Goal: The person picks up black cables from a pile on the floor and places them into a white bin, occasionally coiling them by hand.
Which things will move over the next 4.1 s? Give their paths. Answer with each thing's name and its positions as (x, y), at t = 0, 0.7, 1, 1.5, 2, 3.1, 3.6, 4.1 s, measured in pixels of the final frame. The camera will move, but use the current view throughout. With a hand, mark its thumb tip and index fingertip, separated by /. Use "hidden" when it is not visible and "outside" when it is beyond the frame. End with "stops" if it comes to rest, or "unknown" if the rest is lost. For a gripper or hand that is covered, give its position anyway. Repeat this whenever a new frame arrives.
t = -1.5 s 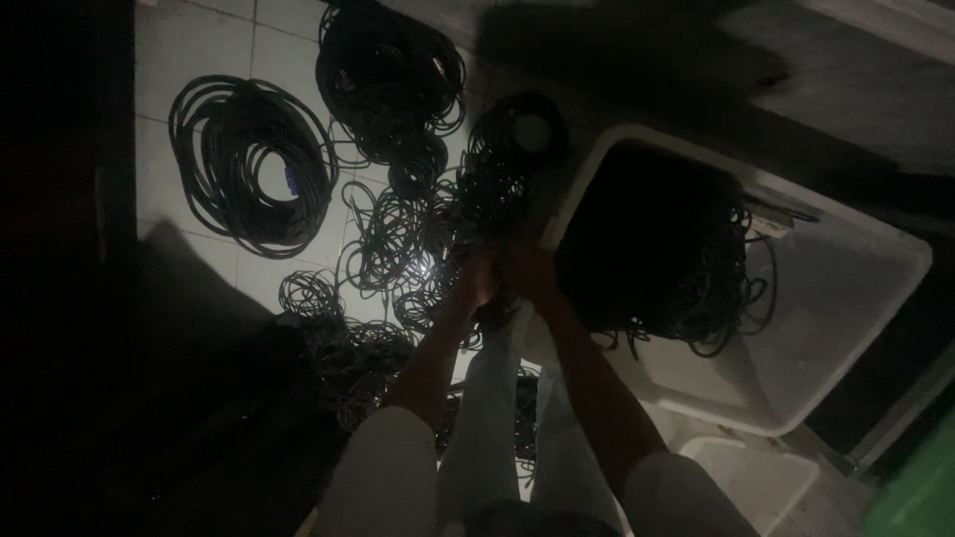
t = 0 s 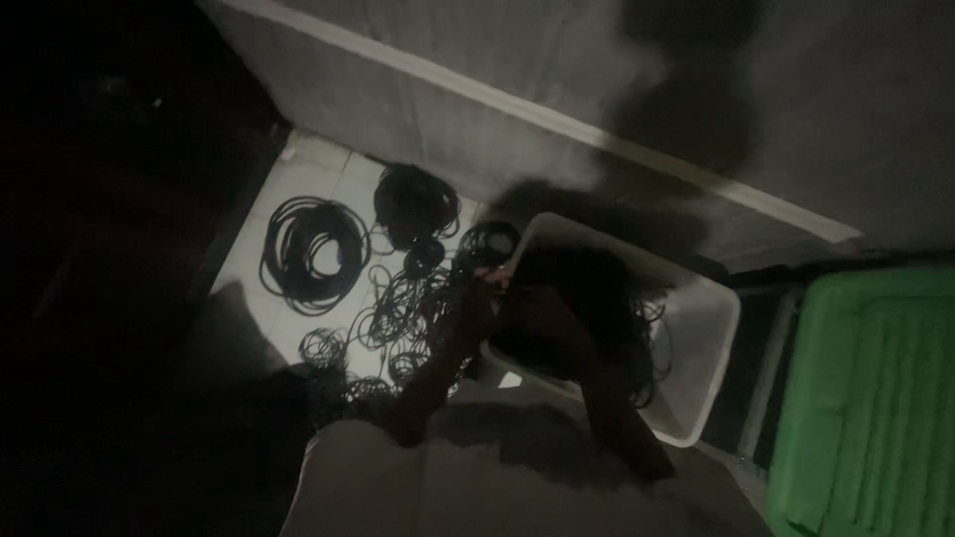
black cable bundle: (492, 306) (529, 298) (573, 285) (638, 307) (644, 306) (717, 322) (697, 320) (668, 322)
left hand: (503, 292)/(510, 281) (556, 311)/(563, 300) (569, 307)/(576, 295) (621, 301)/(621, 312) (635, 277)/(623, 295) (698, 305)/(710, 308) (701, 294)/(706, 284) (637, 338)/(655, 316)
right hand: (514, 308)/(517, 313) (542, 311)/(543, 312) (601, 308)/(603, 295) (649, 319)/(654, 307) (631, 317)/(630, 315) (709, 326)/(706, 325) (680, 327)/(686, 328) (641, 326)/(664, 315)

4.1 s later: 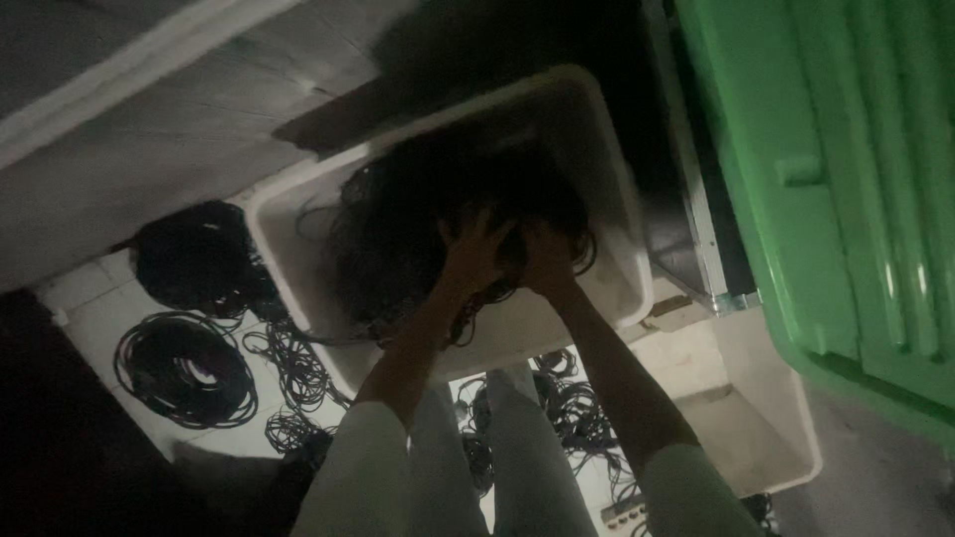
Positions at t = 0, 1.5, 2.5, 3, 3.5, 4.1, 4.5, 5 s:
tangled black power cable with plug: hidden hidden hidden (326, 324) (331, 332) (328, 350) (312, 382) (285, 439)
left hand: (511, 262)/(512, 218) (429, 284)/(397, 253) (453, 274)/(423, 242) (372, 321)/(362, 310) (380, 347)/(372, 331) (366, 371)/(349, 351) (341, 378)/(329, 365) (290, 444)/(286, 431)
right hand: (498, 254)/(514, 216) (428, 328)/(446, 277) (445, 286)/(464, 263) (392, 321)/(396, 291) (344, 350)/(343, 332) (352, 380)/(350, 364) (338, 406)/(335, 388) (329, 442)/(352, 427)

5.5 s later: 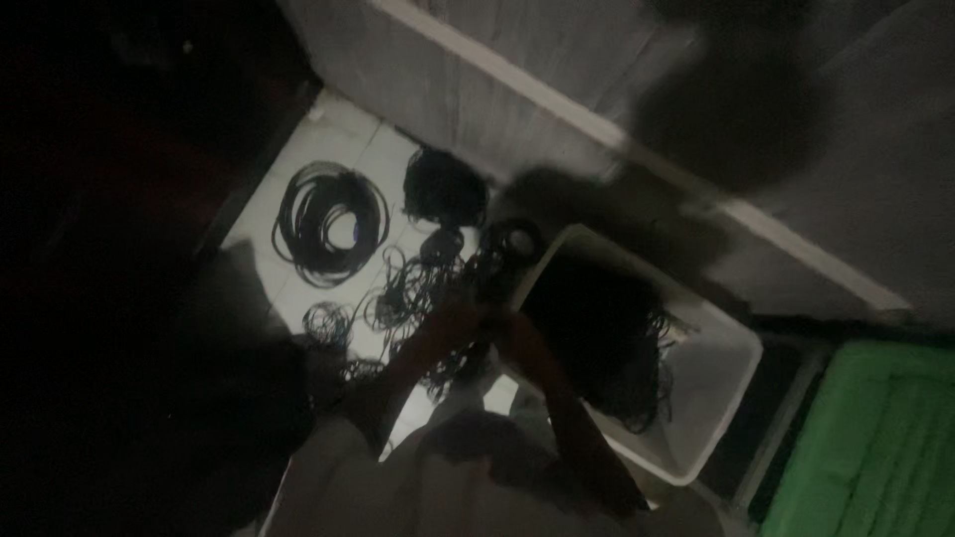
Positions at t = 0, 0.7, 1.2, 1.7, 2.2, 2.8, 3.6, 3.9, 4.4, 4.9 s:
tangled black power cable with plug: (485, 321) (490, 317) (488, 308) (504, 292) (489, 300) (466, 279) (464, 256) (473, 250) (450, 257) (441, 288)
left hand: (483, 330)/(490, 316) (489, 321)/(486, 315) (488, 323)/(494, 302) (506, 318)/(483, 310) (498, 325)/(498, 303) (434, 257)/(449, 285) (462, 317)/(461, 279) (449, 272)/(453, 263) (400, 228)/(419, 256) (375, 226)/(398, 256)
right hand: (487, 331)/(478, 332) (507, 318)/(504, 318) (509, 310)/(504, 306) (525, 284)/(518, 282) (514, 297)/(514, 285) (480, 318)/(485, 295) (476, 256)/(481, 279) (487, 257)/(485, 277) (478, 268)/(474, 283) (453, 295)/(452, 285)

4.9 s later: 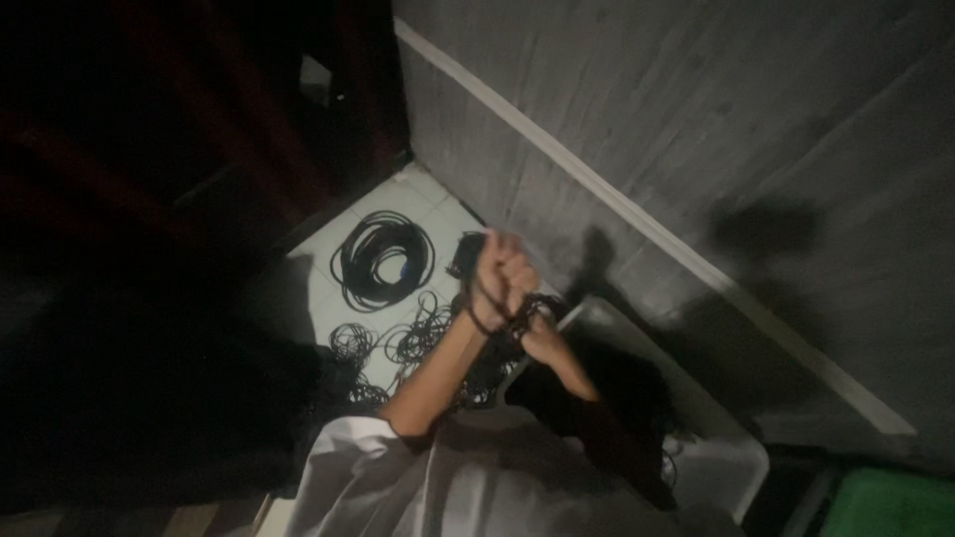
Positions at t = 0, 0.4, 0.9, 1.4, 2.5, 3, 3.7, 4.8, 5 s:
tangled black power cable with plug: (515, 310) (498, 293) (524, 310) (551, 293) (539, 306) (535, 301) (575, 314) (639, 337) (651, 362)
left hand: (492, 236)/(502, 266) (438, 221)/(462, 241) (527, 321)/(554, 338) (512, 343)/(508, 350) (575, 257)/(562, 256) (596, 310)/(599, 294) (531, 339)/(526, 332) (657, 314)/(652, 325) (652, 329)/(639, 304)
right hand: (513, 325)/(513, 317) (518, 322)/(506, 335) (542, 315)/(540, 326) (593, 287)/(591, 305) (549, 347)/(542, 335) (558, 302)/(553, 295) (622, 308)/(613, 327) (645, 359)/(645, 341) (672, 385)/(671, 367)

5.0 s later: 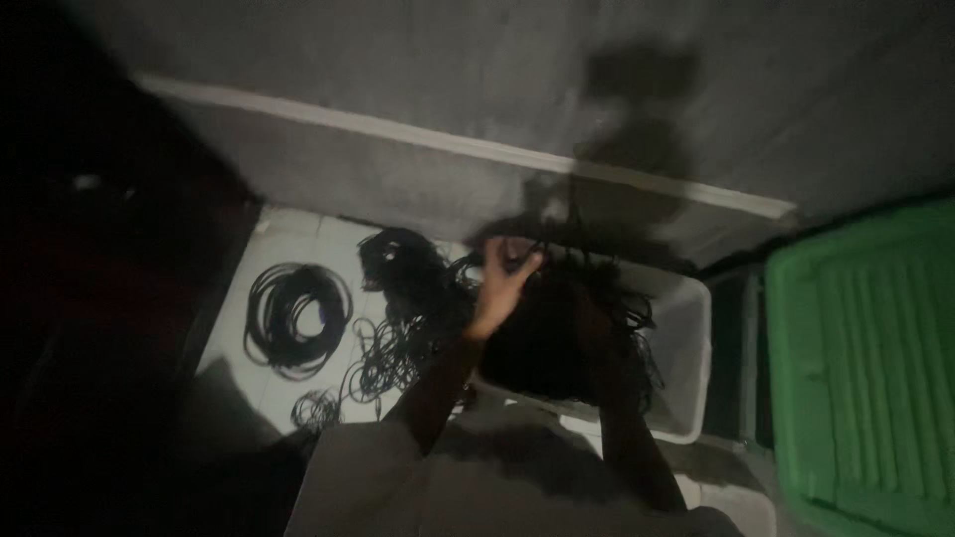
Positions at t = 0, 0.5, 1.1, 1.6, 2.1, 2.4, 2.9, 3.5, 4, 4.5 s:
tangled black power cable with plug: (555, 283) (599, 333) (615, 318) (627, 300) (617, 313) (618, 308) (602, 312) (598, 315) (596, 314) hidden
left hand: (535, 257)/(516, 242) (572, 307)/(574, 277) (585, 277)/(590, 265) (609, 281)/(594, 278) (604, 318)/(595, 289) (610, 314)/(606, 291) (598, 317)/(601, 289) (599, 315)/(596, 296) (591, 317)/(596, 304) (547, 344)/(546, 343)
right hand: (583, 291)/(576, 277) (639, 326)/(635, 313) (636, 317)/(632, 313) (643, 294)/(639, 295) (650, 318)/(651, 318) (643, 315)/(648, 311) (591, 315)/(616, 317) (596, 315)/(615, 319) (591, 318)/(614, 319) (548, 349)/(549, 339)

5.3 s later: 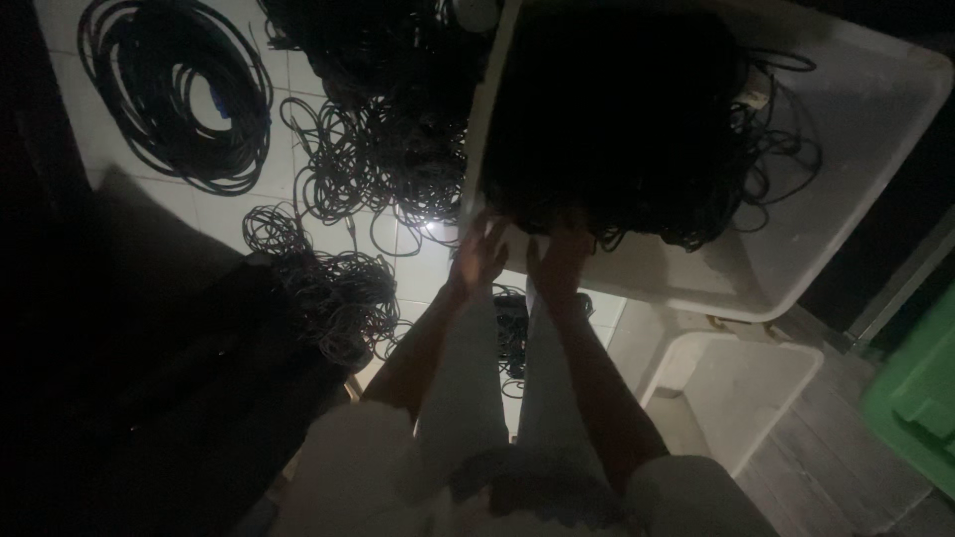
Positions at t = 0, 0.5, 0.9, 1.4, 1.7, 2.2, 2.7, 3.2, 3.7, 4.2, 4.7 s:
left hand: (505, 247)/(506, 214) (560, 217)/(545, 164) (511, 248)/(490, 226) (548, 200)/(513, 150) (548, 208)/(531, 161) (538, 210)/(514, 166) (570, 180)/(559, 145) (618, 152)/(599, 130) (667, 185)/(663, 158) (722, 149)/(714, 88) (698, 192)/(694, 153)
right hand: (531, 237)/(557, 207) (533, 241)/(550, 230) (548, 220)/(554, 232) (526, 229)/(565, 185) (518, 222)/(566, 179) (513, 224)/(560, 190) (613, 195)/(649, 166) (659, 190)/(692, 165) (696, 226)/(706, 212) (720, 203)/(752, 184) (730, 145)/(718, 139)

